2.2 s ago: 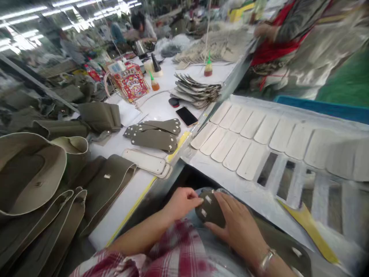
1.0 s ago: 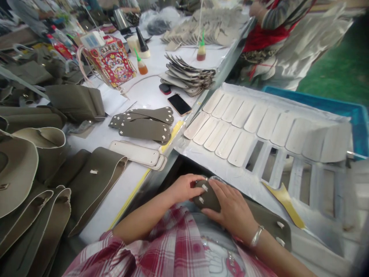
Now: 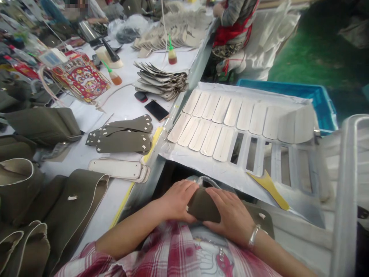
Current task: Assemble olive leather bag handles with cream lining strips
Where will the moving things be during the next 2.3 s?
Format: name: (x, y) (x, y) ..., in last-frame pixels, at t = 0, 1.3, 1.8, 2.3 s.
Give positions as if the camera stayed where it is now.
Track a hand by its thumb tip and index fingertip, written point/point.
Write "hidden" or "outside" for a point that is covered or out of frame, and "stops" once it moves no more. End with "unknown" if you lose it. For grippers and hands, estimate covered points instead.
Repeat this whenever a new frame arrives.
left hand: (197, 220)/(201, 190) (239, 240)/(239, 199) (272, 247)/(265, 214) (246, 249)/(256, 216)
right hand: (209, 221)/(207, 192) (265, 227)/(260, 204) (271, 227)/(257, 210) (272, 227)/(261, 210)

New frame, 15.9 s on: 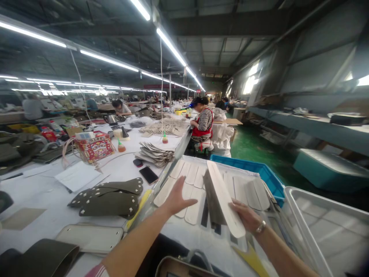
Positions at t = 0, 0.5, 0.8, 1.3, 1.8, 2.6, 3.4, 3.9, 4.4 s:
cream lining strip with olive divider: (224, 198) (216, 230) (215, 253) outside outside outside outside outside outside
olive leather bag body: (187, 269) (187, 269) (187, 269) outside outside outside outside outside outside
left hand: (194, 200)/(184, 178) (200, 229)/(190, 223) (194, 264)/(187, 253) (152, 255)/(155, 245) outside/(163, 251) outside/(193, 269) outside outside outside
right hand: (228, 204)/(223, 202) outside/(232, 223) outside/(231, 241) outside/(212, 271) outside outside outside outside outside

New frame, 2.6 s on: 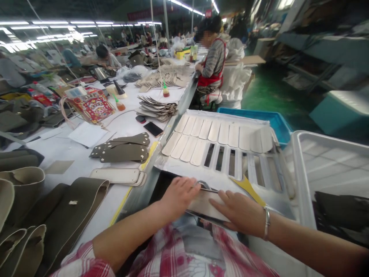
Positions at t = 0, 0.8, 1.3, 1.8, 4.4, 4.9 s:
cream lining strip with olive divider: (205, 204) (214, 203) (212, 203) (209, 204) (210, 203) (206, 203)
olive leather bag body: (205, 215) (202, 211) (199, 211) (197, 212) (212, 213) (197, 213)
left hand: (191, 196)/(199, 186) (227, 214)/(240, 210) (226, 215)/(239, 212) (225, 218)/(236, 211) (175, 192)/(176, 193) (174, 191)/(171, 195)
right hand: (224, 222)/(211, 200) (244, 213)/(236, 204) (251, 217)/(236, 203) (254, 219)/(238, 203) unknown

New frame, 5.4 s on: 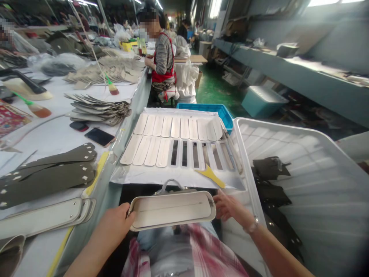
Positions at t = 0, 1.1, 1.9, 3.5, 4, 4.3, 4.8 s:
olive leather bag body: (173, 213) (178, 207) (178, 208) (179, 209) (179, 210) (169, 213) (168, 212)
left hand: (132, 212)/(127, 220) (129, 207)/(127, 216) (129, 209)/(126, 222) (135, 209)/(130, 222) (135, 205)/(126, 216) (137, 208)/(126, 218) (194, 222)/(200, 206)

